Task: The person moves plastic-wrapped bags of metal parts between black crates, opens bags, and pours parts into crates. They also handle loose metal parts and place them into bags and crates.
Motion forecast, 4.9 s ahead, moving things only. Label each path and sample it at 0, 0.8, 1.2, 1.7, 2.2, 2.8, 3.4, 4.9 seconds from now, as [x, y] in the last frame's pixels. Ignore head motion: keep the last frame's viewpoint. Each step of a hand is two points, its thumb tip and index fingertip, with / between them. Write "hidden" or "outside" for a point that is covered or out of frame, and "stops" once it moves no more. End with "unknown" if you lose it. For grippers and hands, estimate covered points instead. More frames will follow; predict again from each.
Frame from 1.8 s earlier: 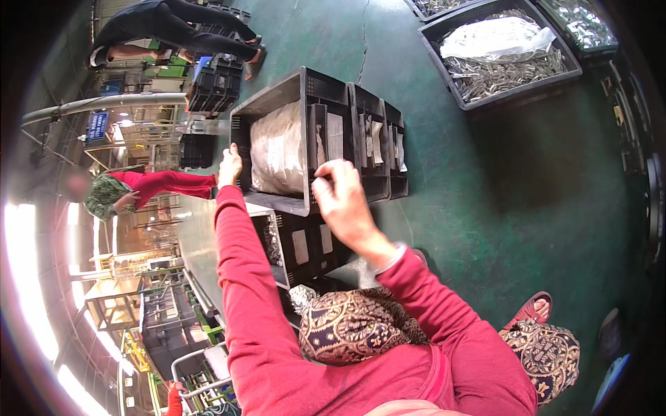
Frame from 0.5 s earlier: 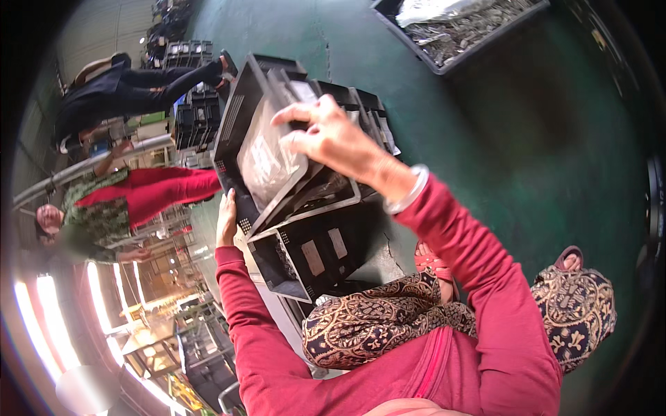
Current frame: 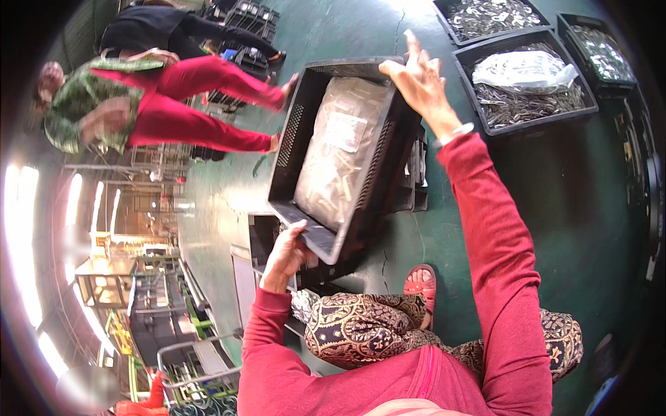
black crate with bagged metal parts: [341, 154] [336, 162] [309, 156] [309, 151] [305, 153] [295, 161] [337, 158] [308, 150]
left hand: [299, 221]/[307, 220] [303, 176]/[305, 170] [293, 197]/[288, 193] [286, 194]/[289, 194] [289, 194]/[290, 198] [291, 209]/[289, 211] [284, 154]/[293, 142] [261, 174]/[263, 154]
right hand: [385, 65]/[412, 32] [391, 221]/[404, 172] [410, 133]/[413, 117] [383, 218]/[389, 188] [402, 130]/[407, 114] [348, 104]/[369, 99] [357, 294]/[346, 261] [391, 205]/[368, 170]

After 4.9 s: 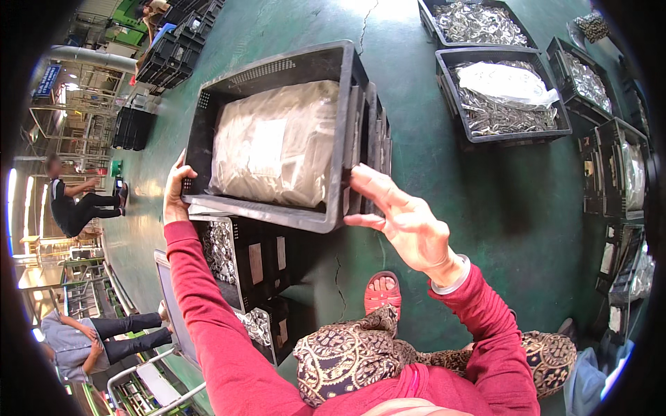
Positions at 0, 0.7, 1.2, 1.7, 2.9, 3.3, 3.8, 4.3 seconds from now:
black crate with bagged metal parts: [276, 140] [275, 146] [307, 136] stops
black plastic crate: [624, 265] [624, 265] [624, 265] [624, 265] [585, 302] [546, 275] [541, 241] [541, 241]
clear plastic bag of metal parts: [637, 276] [637, 276] [637, 276] [637, 276] [621, 305] [582, 264] [597, 260] [605, 264]
left hand: [191, 170]/[193, 144] [184, 171]/[177, 157] [210, 135]/[201, 122] unknown
right hand: [398, 220]/[362, 173] [354, 213]/[337, 181] [528, 267]/[533, 259] unknown

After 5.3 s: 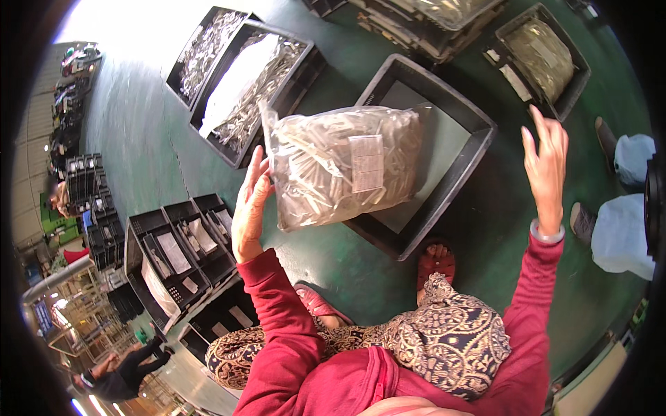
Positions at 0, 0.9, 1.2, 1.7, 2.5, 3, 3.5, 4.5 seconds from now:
black plastic crate: [414, 156] [414, 156] [414, 156] [401, 150] [310, 207] [330, 204] [344, 202] [342, 207]
clear plastic bag of metal parts: [346, 166] [381, 178] [407, 152] [400, 150] [306, 210] [332, 203] [342, 201] [350, 203]
left hand: [266, 174]/[261, 149] [347, 217]/[352, 223] [383, 197]/[392, 204] [358, 222]/[367, 227] [245, 226]/[250, 223] [257, 227]/[258, 225] [283, 223]/[281, 232] [283, 235]/[295, 237]
right hand: [525, 128]/[529, 106] [494, 81]/[491, 68] [473, 86]/[485, 99] [444, 73]/[453, 88] [403, 208]/[383, 193] [418, 184]/[409, 185] [412, 180]/[422, 155] [415, 161]/[419, 160]

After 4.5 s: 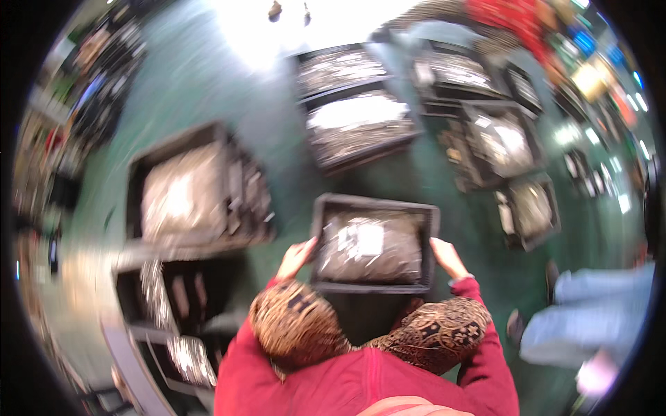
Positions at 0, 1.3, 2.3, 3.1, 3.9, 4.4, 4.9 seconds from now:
black plastic crate: [375, 245] [371, 252] [319, 171] [165, 180] [165, 174] stops
clear plastic bag of metal parts: [371, 248] [369, 253] [331, 161] [160, 185] [140, 183] stops
left hand: [314, 241]/[316, 249] [294, 238]/[285, 222] [206, 211]/[203, 183] [97, 201]/[107, 195] [82, 237]/[75, 220] [419, 139]/[421, 126] [475, 154]/[470, 154]
right hand: [433, 241]/[431, 243] [428, 240]/[441, 215] [509, 163]/[506, 140] [192, 156]/[215, 159] [317, 125]/[325, 137] [518, 172]/[514, 180] [501, 166]/[501, 172]

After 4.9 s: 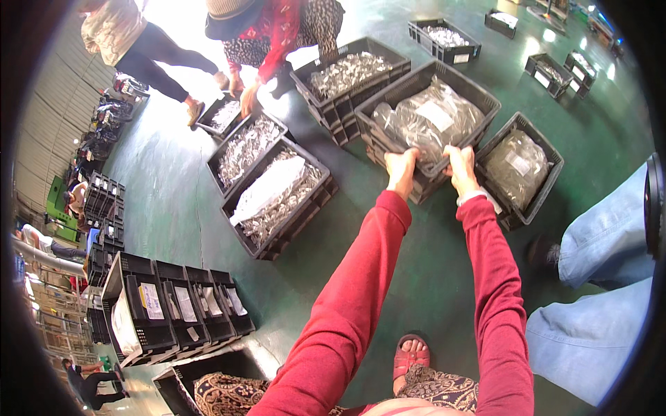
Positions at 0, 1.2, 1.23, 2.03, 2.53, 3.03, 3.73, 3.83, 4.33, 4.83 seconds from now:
stack of black crates with bagged parts: [428, 120] [373, 243] [372, 242] [383, 274] [379, 274] [376, 269] [379, 266] [379, 266] [356, 263] [376, 260]
left hand: [413, 152]/[410, 155] [307, 276]/[307, 264] [306, 278]/[306, 265] [312, 284]/[305, 289] [309, 284]/[301, 288] [310, 286]/[296, 282] outside outside outside outside
right hand: [447, 147]/[452, 154] [439, 181]/[445, 181] [440, 185]/[446, 183] [454, 254]/[455, 245] [446, 239]/[460, 241] [447, 250]/[462, 230] [372, 247]/[374, 225] [374, 246]/[379, 231] [389, 256]/[360, 259] [432, 248]/[428, 231]

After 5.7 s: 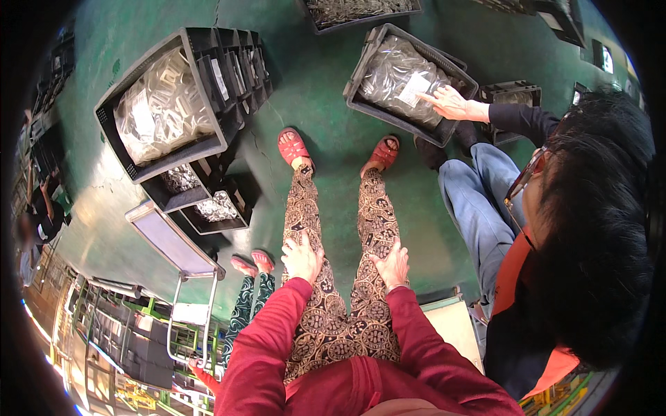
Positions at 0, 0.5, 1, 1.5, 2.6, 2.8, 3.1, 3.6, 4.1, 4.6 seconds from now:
left hand: [321, 252]/[301, 231] [325, 253]/[306, 233] [325, 254]/[306, 234] [325, 253]/[308, 233] [327, 253]/[310, 234] [327, 253]/[310, 234] [328, 253]/[309, 235] [332, 258]/[313, 238] [356, 128]/[331, 107] [349, 81]/[340, 68]
right hand: [371, 258]/[399, 240] [371, 259]/[398, 240] [373, 258]/[398, 239] [373, 256]/[400, 237] [376, 256]/[401, 237] [376, 256]/[401, 236] [375, 256]/[401, 237] [415, 203]/[421, 199] [457, 109]/[468, 111] [450, 116]/[457, 109]

